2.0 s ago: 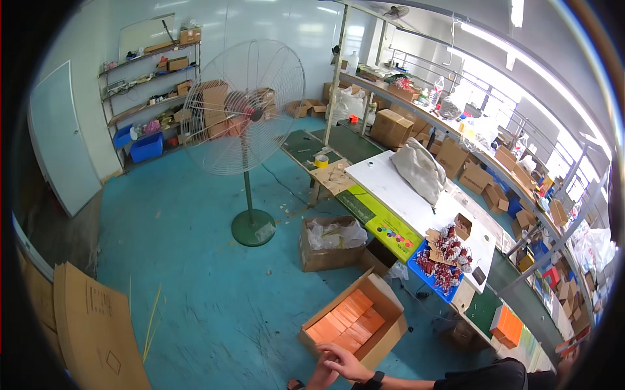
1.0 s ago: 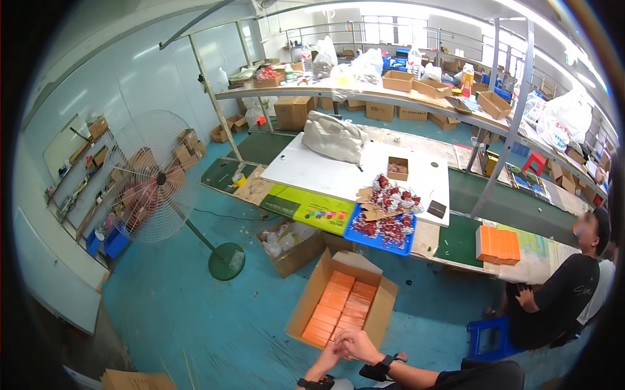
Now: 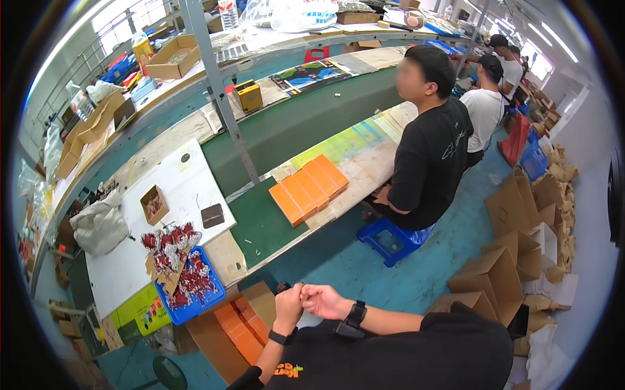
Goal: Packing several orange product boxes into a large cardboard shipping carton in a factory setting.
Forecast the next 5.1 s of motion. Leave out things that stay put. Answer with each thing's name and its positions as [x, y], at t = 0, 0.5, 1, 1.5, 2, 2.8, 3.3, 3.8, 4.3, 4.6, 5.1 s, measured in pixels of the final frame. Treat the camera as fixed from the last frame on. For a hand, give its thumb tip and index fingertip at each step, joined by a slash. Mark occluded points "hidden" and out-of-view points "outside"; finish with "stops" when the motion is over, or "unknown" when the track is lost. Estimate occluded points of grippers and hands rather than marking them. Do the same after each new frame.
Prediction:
left hand: [306, 292]/[301, 290] [269, 256]/[265, 252] [283, 216]/[277, 212] [280, 217]/[275, 221] [305, 215]/[284, 213] [304, 216]/[285, 214] [305, 215]/[283, 213] [302, 215]/[282, 214] [301, 211]/[286, 209] [303, 212]/[285, 210] [305, 214]/[285, 212]
right hand: [308, 292]/[303, 293] [265, 259]/[262, 255] [281, 212]/[278, 212] [330, 175]/[334, 170] [336, 173]/[338, 167] [317, 181]/[306, 173] [319, 181]/[308, 176] [316, 181]/[307, 177] [318, 179]/[310, 178] [316, 179]/[309, 178] [319, 181]/[305, 175]

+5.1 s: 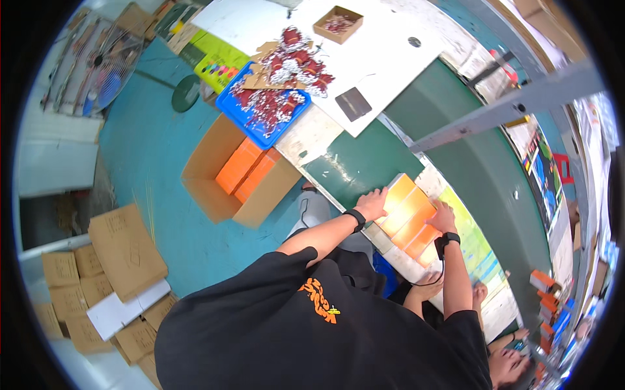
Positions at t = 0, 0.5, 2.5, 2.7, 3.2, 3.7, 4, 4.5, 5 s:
left hand: [385, 215]/[385, 188] [295, 210]/[297, 202] [269, 147]/[269, 142] [271, 147]/[270, 142] [273, 146]/[271, 141] [272, 148]/[270, 142] [273, 147]/[270, 142] [271, 146]/[270, 141] [268, 149]/[266, 142]
right hand: [427, 222]/[433, 201] [297, 199]/[295, 195] [275, 144]/[275, 143] [276, 145]/[277, 143] [276, 144]/[274, 145] [276, 146]/[275, 146] [275, 145]/[274, 145] [271, 144]/[271, 146] [272, 139]/[270, 143]

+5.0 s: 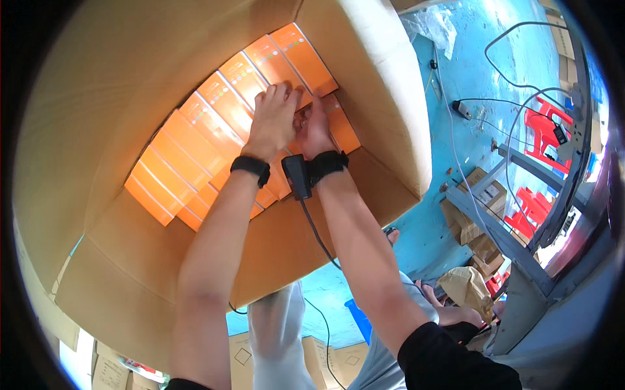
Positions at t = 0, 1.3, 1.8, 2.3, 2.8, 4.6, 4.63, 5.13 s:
row of five orange boxes: hidden [508, 352] [499, 337] [499, 337] [498, 336] [507, 343] [507, 342] [503, 344]
orange and white product box: hidden [510, 380] [510, 380] [523, 347] [514, 360] stops
left hand: [293, 116]/[293, 93] [496, 377]/[497, 369] [502, 331]/[505, 320] [506, 334]/[508, 326] [507, 333]/[508, 324] [502, 347]/[517, 327] [503, 347]/[518, 327] [501, 351]/[519, 332]
right hand: [314, 90]/[300, 99] [506, 356]/[511, 350] [492, 336]/[487, 333] [508, 326]/[507, 325] [491, 344]/[497, 342] [501, 344]/[508, 337] [501, 344]/[507, 337] [495, 347]/[499, 337]

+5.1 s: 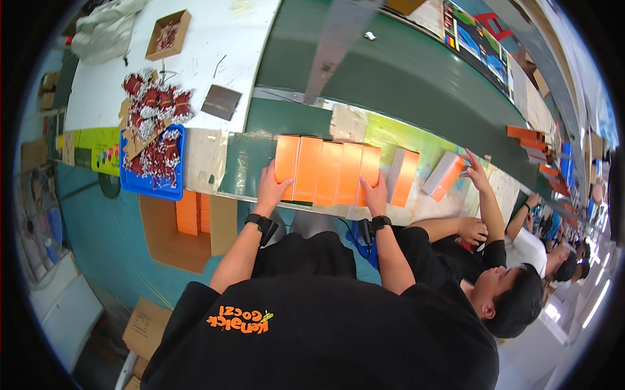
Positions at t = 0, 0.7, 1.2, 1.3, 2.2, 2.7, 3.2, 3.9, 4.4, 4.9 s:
row of five orange boxes: [327, 172] [188, 239] [206, 214] [210, 214] [220, 210] [203, 217] [203, 217] hidden hidden hidden
orange and white product box: [443, 175] [443, 175] [443, 175] [443, 175] [443, 175] [443, 175] [443, 175] [443, 175] [414, 152] [391, 155]
left hand: [292, 179]/[278, 157] [186, 260]/[177, 258] [206, 232]/[207, 234] [210, 231]/[212, 235] [225, 227]/[224, 228] [198, 236]/[200, 235] [247, 195]/[262, 190] [255, 177]/[252, 172] [318, 178]/[315, 170] [325, 190]/[323, 180]
right hand: [363, 178]/[375, 166] [204, 222]/[202, 205] [206, 199]/[208, 189] [209, 199]/[210, 190] [222, 200]/[222, 193] [189, 228]/[187, 220] [235, 214]/[233, 181] [408, 161]/[427, 160] [394, 164]/[412, 157] [402, 133]/[415, 121]

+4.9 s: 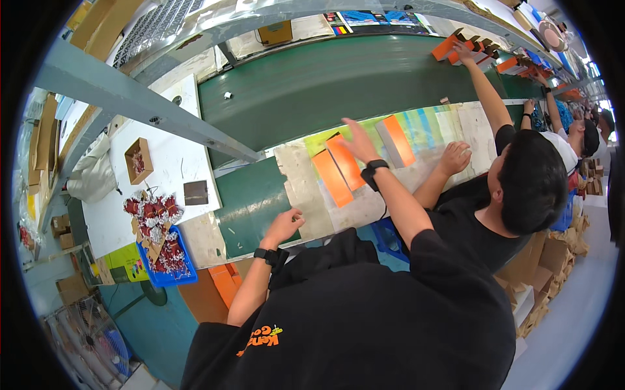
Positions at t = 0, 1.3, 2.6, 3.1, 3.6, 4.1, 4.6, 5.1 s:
orange and white product box: [345, 162] [345, 151] [304, 274] [268, 300] [291, 233] [351, 157] [343, 175] [343, 175]
left hand: [303, 220]/[300, 214] [329, 195]/[314, 167] [283, 219]/[291, 211] [250, 246]/[262, 234] [285, 228]/[282, 183] [294, 229]/[286, 202] [308, 209]/[300, 194] [329, 155]/[326, 156]
right hand: [342, 138]/[347, 121] [338, 134]/[347, 122] [306, 215]/[299, 206] [277, 235]/[271, 231] [318, 179]/[312, 175] [345, 145]/[353, 123] [339, 165]/[347, 145] [337, 167]/[347, 152]

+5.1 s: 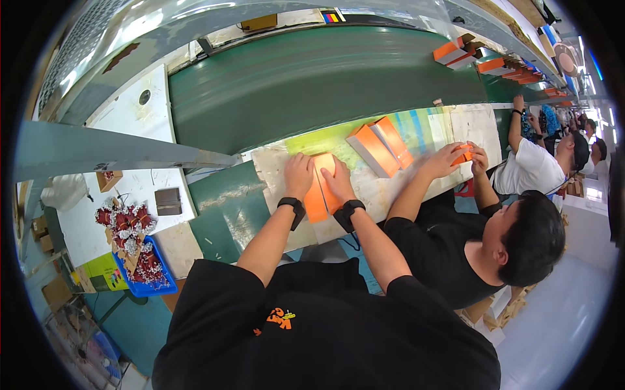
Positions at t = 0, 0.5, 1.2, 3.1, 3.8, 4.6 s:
orange and white product box: [311, 194] [304, 196] [294, 196] [293, 197] [243, 216] [247, 213]
orange and white product box: [328, 183] [323, 188] [313, 189] [315, 189] [262, 207] [267, 203]
orange and white product box: [373, 151] [372, 151] [334, 185] [336, 185] [283, 202] [288, 200]
orange and white product box: [393, 142] [393, 142] [393, 142] [359, 176] [303, 197] [309, 193]
orange and white product box: [462, 154] [462, 154] [462, 154] [462, 154] [390, 148] [338, 180]
left hand: [312, 160]/[309, 161] [303, 167]/[297, 154] [300, 206]/[283, 190] [298, 213]/[275, 197] [251, 221]/[236, 208] [254, 216]/[239, 206]
right hand: [321, 172]/[331, 154] [354, 154]/[369, 136] [327, 179]/[338, 175] [351, 156]/[352, 144] [360, 140]/[379, 122] [344, 177]/[340, 160]

